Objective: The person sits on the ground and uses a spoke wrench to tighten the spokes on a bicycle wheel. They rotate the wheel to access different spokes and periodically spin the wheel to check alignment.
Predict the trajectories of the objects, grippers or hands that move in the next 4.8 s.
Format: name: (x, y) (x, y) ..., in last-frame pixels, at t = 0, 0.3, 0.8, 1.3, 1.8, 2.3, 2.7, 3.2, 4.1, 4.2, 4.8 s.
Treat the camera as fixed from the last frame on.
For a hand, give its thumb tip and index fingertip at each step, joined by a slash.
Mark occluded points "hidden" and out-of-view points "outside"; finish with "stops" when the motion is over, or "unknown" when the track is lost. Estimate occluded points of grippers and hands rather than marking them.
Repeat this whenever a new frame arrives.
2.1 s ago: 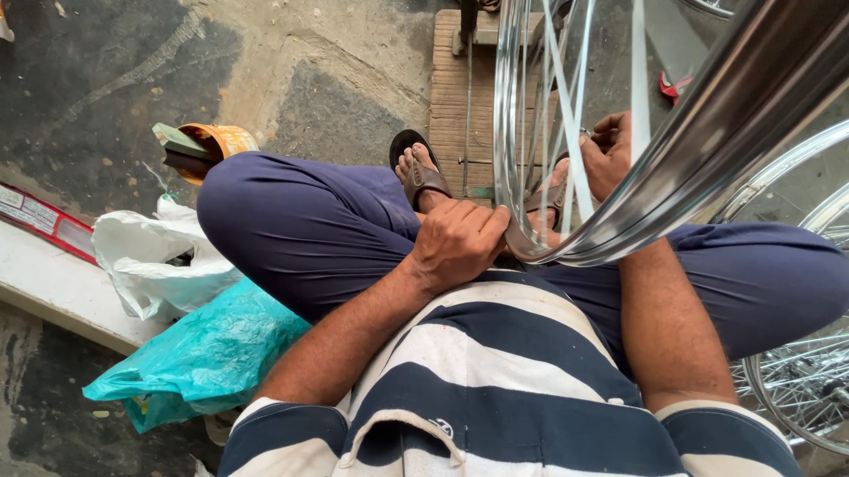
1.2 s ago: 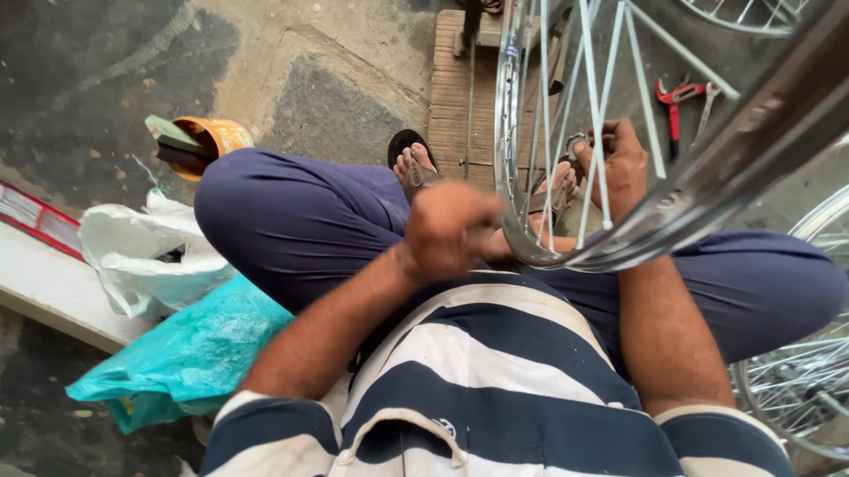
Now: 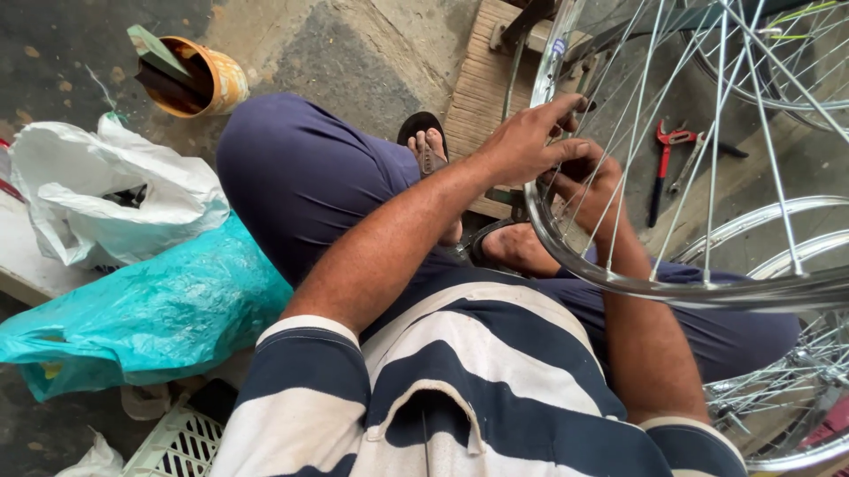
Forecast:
chrome spoked bicycle wheel: (696, 119) (699, 118) (694, 126) (692, 131) (681, 164) (676, 176) (675, 187) (774, 185) (665, 169) stops
left hand: (585, 147)/(581, 100) (592, 142)/(582, 109) (597, 151)/(585, 121) (595, 155)/(585, 128) (580, 157)/(575, 143) (591, 164)/(581, 144) (586, 165)/(574, 150) (676, 225)/(648, 203) (519, 250)/(525, 229) stops
right hand: (546, 173)/(552, 155) (575, 167)/(581, 144) (548, 167)/(559, 157) (546, 172)/(549, 165) (529, 173)/(546, 153) (537, 179)/(549, 164) (542, 175)/(548, 134) (557, 162)/(569, 147) (595, 179)/(609, 167) stops

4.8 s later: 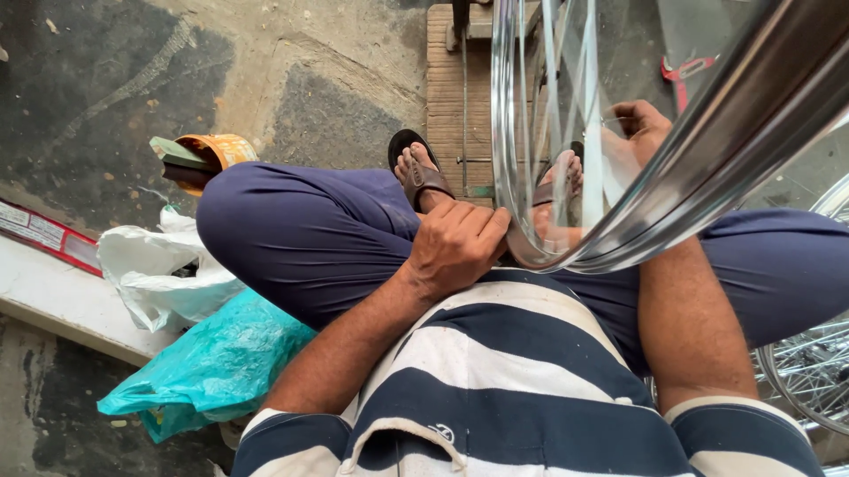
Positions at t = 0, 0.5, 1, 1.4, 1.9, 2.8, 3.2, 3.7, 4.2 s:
chrome spoked bicycle wheel: (637, 99) (634, 100) (631, 99) (625, 101) (623, 102) (555, 88) (555, 89) (560, 92) (586, 98)
small round metal spoke wrench: (608, 125) (597, 124) (598, 124) (591, 128) (591, 127) (522, 124) (511, 133) stops
left hand: (507, 234)/(501, 210) (508, 235)/(501, 212) (506, 233)/(501, 210) (519, 257)/(505, 238) (516, 248)/(505, 231) (511, 248)/(488, 239) (516, 254)/(495, 234) (512, 242)/(493, 234) (509, 246)/(497, 238)
right hand: (593, 123)/(608, 107) (589, 123)/(605, 109) (590, 126)/(609, 113) (588, 129)/(605, 113) (589, 131)/(605, 119) (521, 124)/(526, 104) (506, 136)/(512, 118) (504, 149)/(514, 120) (518, 146)/(508, 121)

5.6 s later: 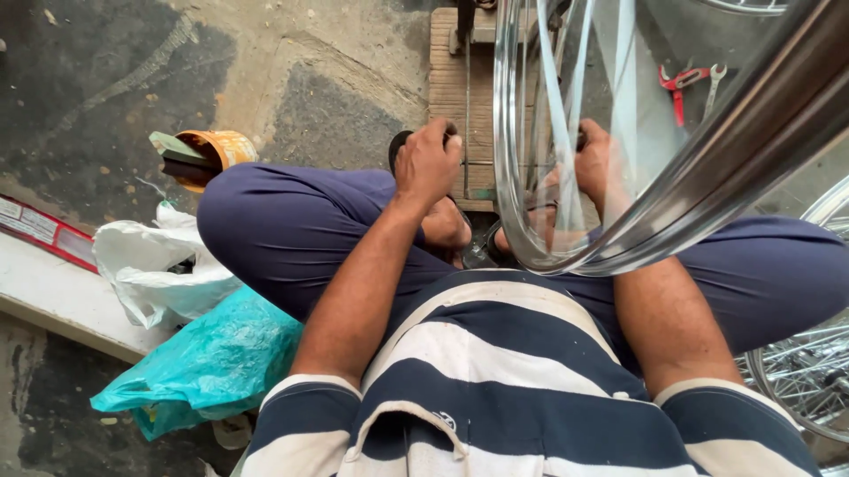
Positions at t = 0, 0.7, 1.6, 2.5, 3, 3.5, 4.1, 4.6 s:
chrome spoked bicycle wheel: (637, 99) (633, 92) outside outside outside (623, 55) (603, 85) (603, 85)
left hand: (456, 135)/(450, 130) (458, 143)/(454, 135) (456, 139)/(451, 128) (496, 22)/(478, 18) (579, 41)/outside (427, 122)/(408, 114) (444, 130)/(431, 121) (448, 134)/(437, 129)
right hand: (562, 147)/(572, 134) (536, 141)/(533, 138) (545, 150)/(537, 140) outside outside (601, 51)/outside (484, 199)/(520, 122) (481, 197)/(518, 122)

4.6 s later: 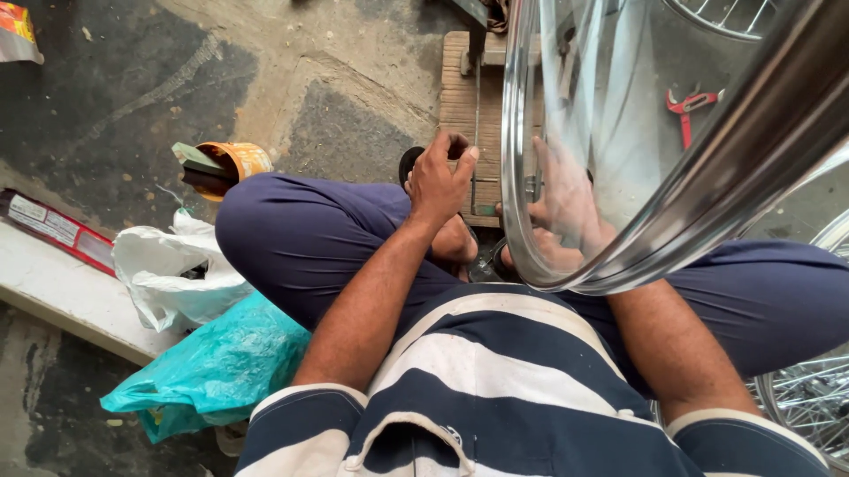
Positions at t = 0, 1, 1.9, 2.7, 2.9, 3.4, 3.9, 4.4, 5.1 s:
chrome spoked bicycle wheel: (650, 113) (650, 113) outside outside outside outside outside outside outside
left hand: (473, 149)/(462, 144) (484, 200)/(464, 156) (563, 275)/(520, 220) (527, 18)/outside (540, 16)/outside (535, 33)/outside (541, 22)/outside outside outside
right hand: (503, 210)/(541, 139) (506, 212)/(538, 146) (636, 147)/(677, 119) outside outside outside outside outside outside

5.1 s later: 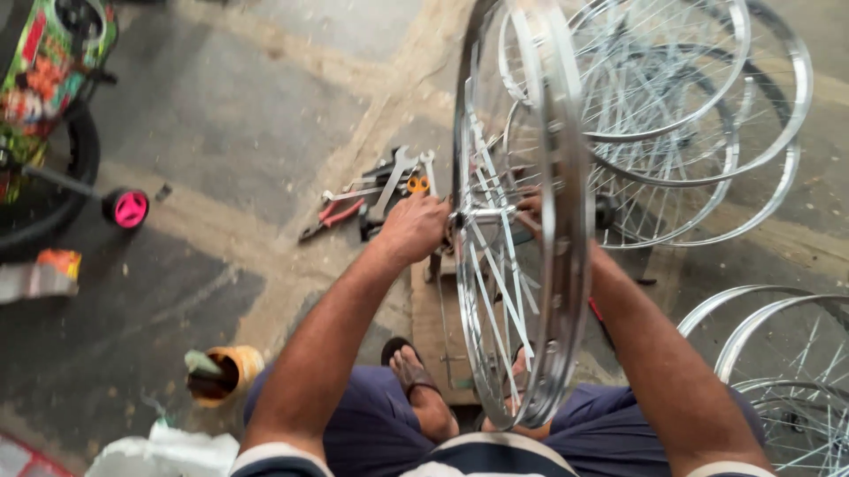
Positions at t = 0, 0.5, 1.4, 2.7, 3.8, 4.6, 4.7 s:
chrome spoked bicycle wheel: (521, 212) (471, 221) (500, 209) (507, 225) (498, 224) stops
black truing stand screw knob: (602, 212) (602, 212) (602, 212) (578, 209) (583, 220) (586, 220) (578, 221)
left hand: (436, 222)/(441, 219) (449, 160)/(446, 151) (453, 307)/(450, 311) (548, 372)/(505, 332) (398, 207)/(367, 195) stops
right hand: (518, 218)/(516, 206) (505, 218)/(497, 208) (525, 202)/(516, 187) (553, 180)/(557, 177) (551, 197)/(569, 195) (543, 209)/(563, 187) (537, 207)/(557, 195)

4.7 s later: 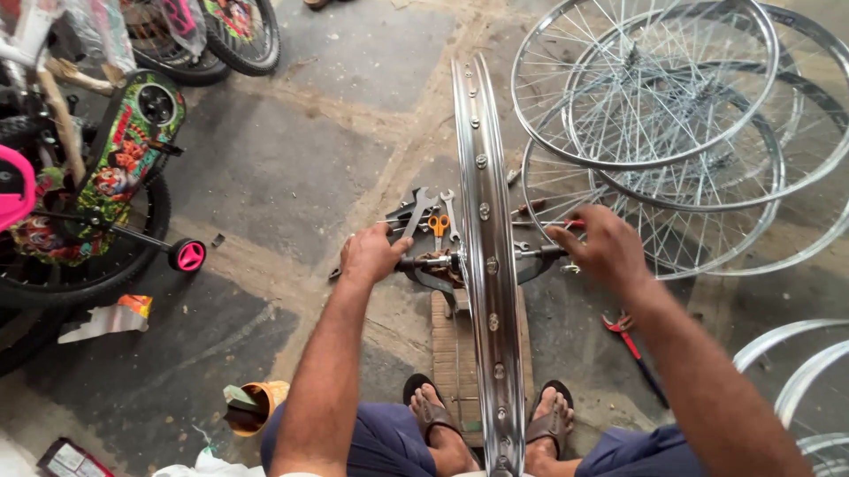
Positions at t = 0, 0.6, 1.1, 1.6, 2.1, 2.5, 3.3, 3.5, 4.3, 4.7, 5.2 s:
black truing stand screw knob: (590, 248) (591, 251) (591, 249) (589, 248) (588, 248) (589, 241) (591, 249) (593, 246) (609, 247) stops
right hand: (550, 234)/(574, 220) (545, 239)/(566, 230) (548, 237)/(577, 208) (552, 236)/(578, 211) (550, 241)/(576, 221) (554, 232)/(582, 221) (549, 236)/(563, 235) (547, 263)/(572, 223) (601, 258)/(592, 235) (601, 248)/(591, 230) (601, 243)/(592, 232)

